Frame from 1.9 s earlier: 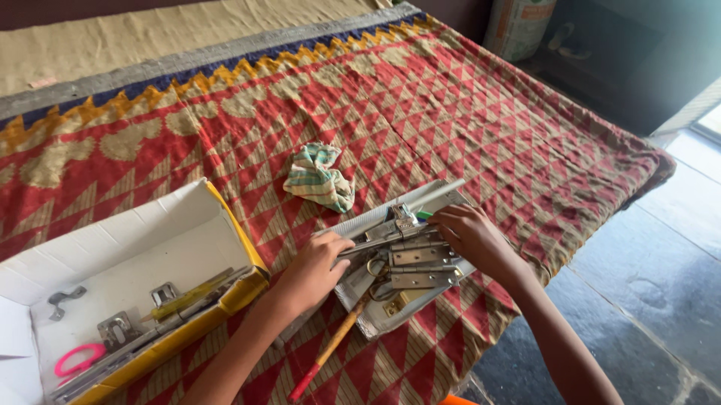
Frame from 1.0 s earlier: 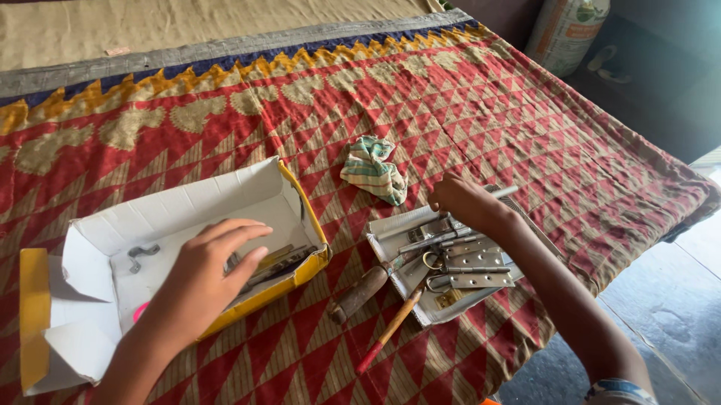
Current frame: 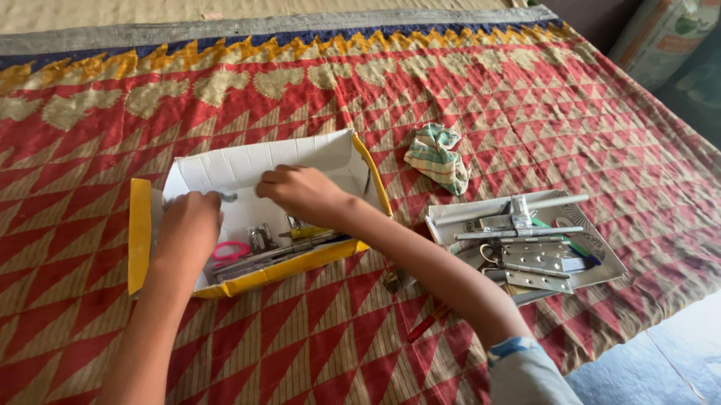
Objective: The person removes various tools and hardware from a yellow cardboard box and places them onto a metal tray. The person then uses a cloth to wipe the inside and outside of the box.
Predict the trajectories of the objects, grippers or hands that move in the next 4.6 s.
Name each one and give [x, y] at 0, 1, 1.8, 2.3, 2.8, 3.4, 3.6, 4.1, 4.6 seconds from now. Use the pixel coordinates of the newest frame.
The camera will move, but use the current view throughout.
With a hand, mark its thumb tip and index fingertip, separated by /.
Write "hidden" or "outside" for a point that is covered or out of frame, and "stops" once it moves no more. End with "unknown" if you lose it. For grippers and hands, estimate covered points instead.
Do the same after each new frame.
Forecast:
small curved metal bracket: [225, 197] [276, 189] [457, 189] [461, 209] [455, 208] [458, 209] [456, 209] [454, 211] hidden
left hand: [218, 210]/[213, 208] [262, 210]/[265, 199] [459, 200]/[454, 186] [450, 217]/[451, 205] [443, 210]/[454, 196] [433, 214]/[462, 184] [441, 220]/[463, 190] [443, 226]/[447, 203] [438, 224]/[439, 206]
right hand: [280, 196]/[263, 194] [289, 200]/[290, 189] [473, 190]/[466, 169] [471, 216]/[467, 199] [472, 219]/[465, 197] [468, 218]/[463, 204] [468, 216]/[464, 208] [493, 203]/[466, 194] [471, 196]/[444, 183]

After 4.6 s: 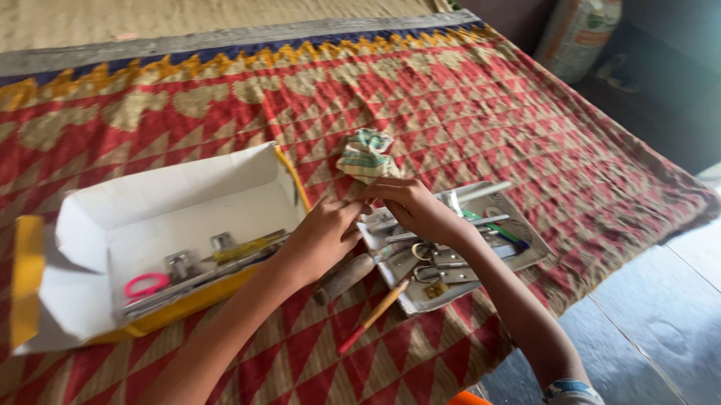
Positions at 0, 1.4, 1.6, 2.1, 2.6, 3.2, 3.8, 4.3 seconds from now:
dark metal door bolt with hasp: [181, 272] [185, 286] [185, 280] [192, 251] [174, 247] [316, 204] [448, 193] [465, 229]
left hand: [359, 236]/[359, 218] [177, 270]/[180, 261] [175, 264]/[182, 255] [150, 251]/[167, 228] [125, 242]/[122, 235] [282, 226]/[282, 212] [417, 204]/[412, 203] [430, 230]/[436, 214]
right hand: [387, 206]/[359, 195] [208, 256]/[204, 251] [194, 250]/[187, 245] [201, 271]/[202, 265] [227, 233]/[223, 227] [339, 181]/[335, 175] [465, 183]/[462, 177] [498, 198]/[486, 197]

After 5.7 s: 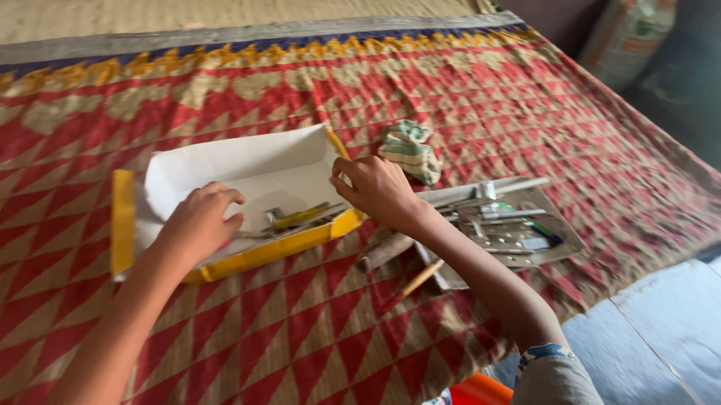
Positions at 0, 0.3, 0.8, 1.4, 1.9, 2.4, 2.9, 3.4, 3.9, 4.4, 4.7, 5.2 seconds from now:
pink-handled scissors: [225, 241] [218, 229] [219, 246] [187, 202] [253, 173] [297, 166] [373, 157] [464, 181] [471, 216] stops
left hand: [242, 216]/[240, 201] [217, 239]/[217, 212] [209, 247]/[219, 226] [180, 185]/[188, 180] [241, 163]/[237, 164] [285, 151]/[285, 143] [360, 148]/[358, 136] [457, 196]/[468, 142] [475, 224]/[470, 193] [480, 213]/[466, 197] [412, 169]/[408, 159] [253, 213]/[255, 195]
right hand: [333, 181]/[339, 175] [271, 214]/[268, 201] [265, 231]/[267, 223] [254, 191]/[249, 186] [320, 124]/[312, 124] [366, 124]/[360, 88] [432, 123]/[426, 98] [540, 159]/[543, 134] [537, 174]/[536, 166] [523, 183]/[527, 177] [479, 160]/[477, 154] [295, 186]/[302, 176]

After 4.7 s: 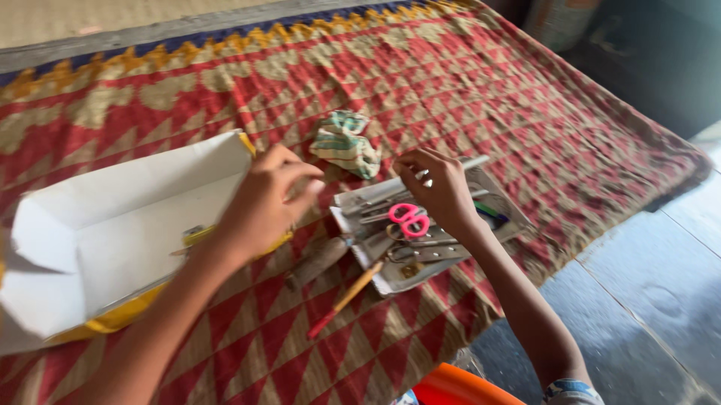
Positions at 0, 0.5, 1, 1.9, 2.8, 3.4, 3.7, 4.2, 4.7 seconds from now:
yellow cardboard box: [141, 242] [141, 242] [142, 249] [173, 247] [179, 246] [169, 248] [165, 236] stops
thin steel blade: [206, 250] [206, 250] [206, 250] hidden [193, 232] [215, 171] [258, 172] [383, 159] [460, 166]
yellow screwdriver: [198, 236] [198, 236] [198, 236] [215, 237] [242, 227] stops
left hand: [319, 190]/[316, 177] [149, 257]/[151, 235] [164, 291]/[161, 280] [136, 316]/[151, 283] [152, 310]/[157, 288] [149, 289]/[149, 283] [214, 219]/[216, 196] [395, 167]/[382, 168] [459, 163]/[457, 166]
right hand: [399, 168]/[398, 160] [196, 220]/[206, 206] [208, 245]/[200, 225] [232, 246]/[235, 242] [209, 230]/[206, 221] [226, 188]/[227, 189] [272, 193]/[270, 192] [390, 193]/[374, 187] [467, 186]/[451, 187]

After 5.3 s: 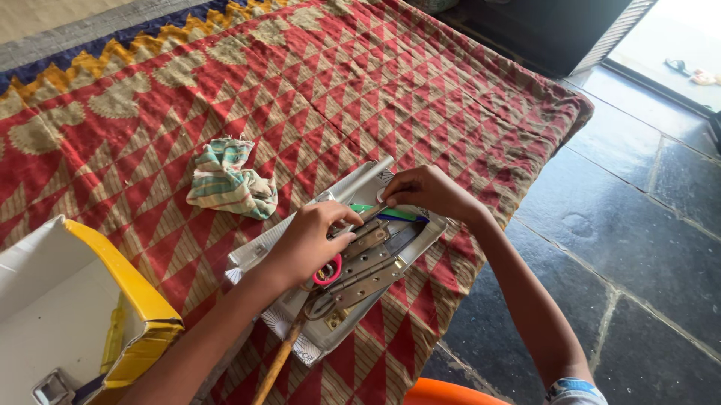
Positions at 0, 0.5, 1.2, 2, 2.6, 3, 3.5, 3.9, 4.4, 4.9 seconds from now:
yellow screwdriver: [115, 334] [115, 334] [115, 334] [95, 360] [206, 259] [350, 234] [377, 253] [397, 232] stops
left hand: [353, 238]/[355, 221] [327, 231]/[319, 219] [77, 379]/[61, 310] outside/[19, 369] [120, 302]/[145, 283] [307, 273]/[314, 252] [339, 288]/[335, 273] [330, 290]/[332, 265] [244, 304]/[240, 283] outside
right hand: [389, 201]/[383, 196] [385, 202]/[379, 198] [209, 294]/[197, 289] [89, 355]/[72, 349] [228, 242]/[222, 233] [364, 236]/[352, 222] [392, 257]/[381, 240] [409, 241]/[400, 225] [384, 221]/[377, 211] [37, 375]/[18, 361]

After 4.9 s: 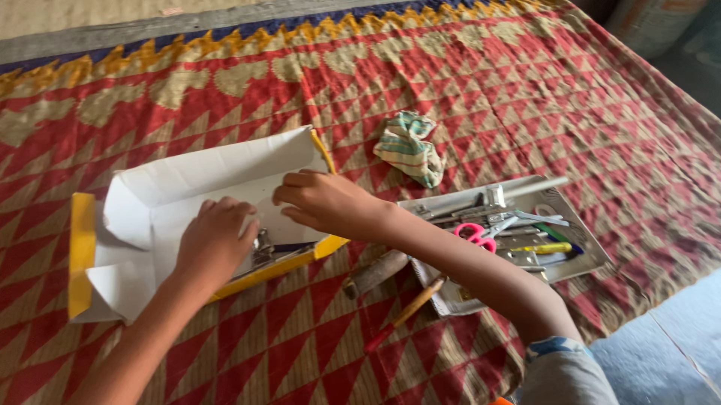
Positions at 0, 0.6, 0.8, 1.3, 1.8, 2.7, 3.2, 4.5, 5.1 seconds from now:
yellow cardboard box: [208, 219] [231, 229] [232, 237] [232, 232] [230, 231] [229, 213] stops
shiny metal door bolt with hasp: [263, 247] [263, 247] [263, 244] [261, 243] [249, 240] [338, 153] [529, 177] [510, 238] [510, 238]
left hand: [256, 223]/[249, 212] [244, 257]/[242, 237] [253, 264]/[243, 243] [246, 273]/[239, 255] [225, 271]/[231, 255] [286, 212]/[313, 173] [499, 204]/[500, 192] [227, 244]/[221, 232] [207, 283]/[203, 279]
right hand: [289, 218]/[283, 204] [277, 250]/[250, 216] [297, 257]/[279, 235] [301, 243]/[295, 234] [296, 227]/[278, 217] [403, 165]/[386, 143] [597, 191]/[576, 172] [352, 213]/[340, 200] [243, 274]/[247, 269]

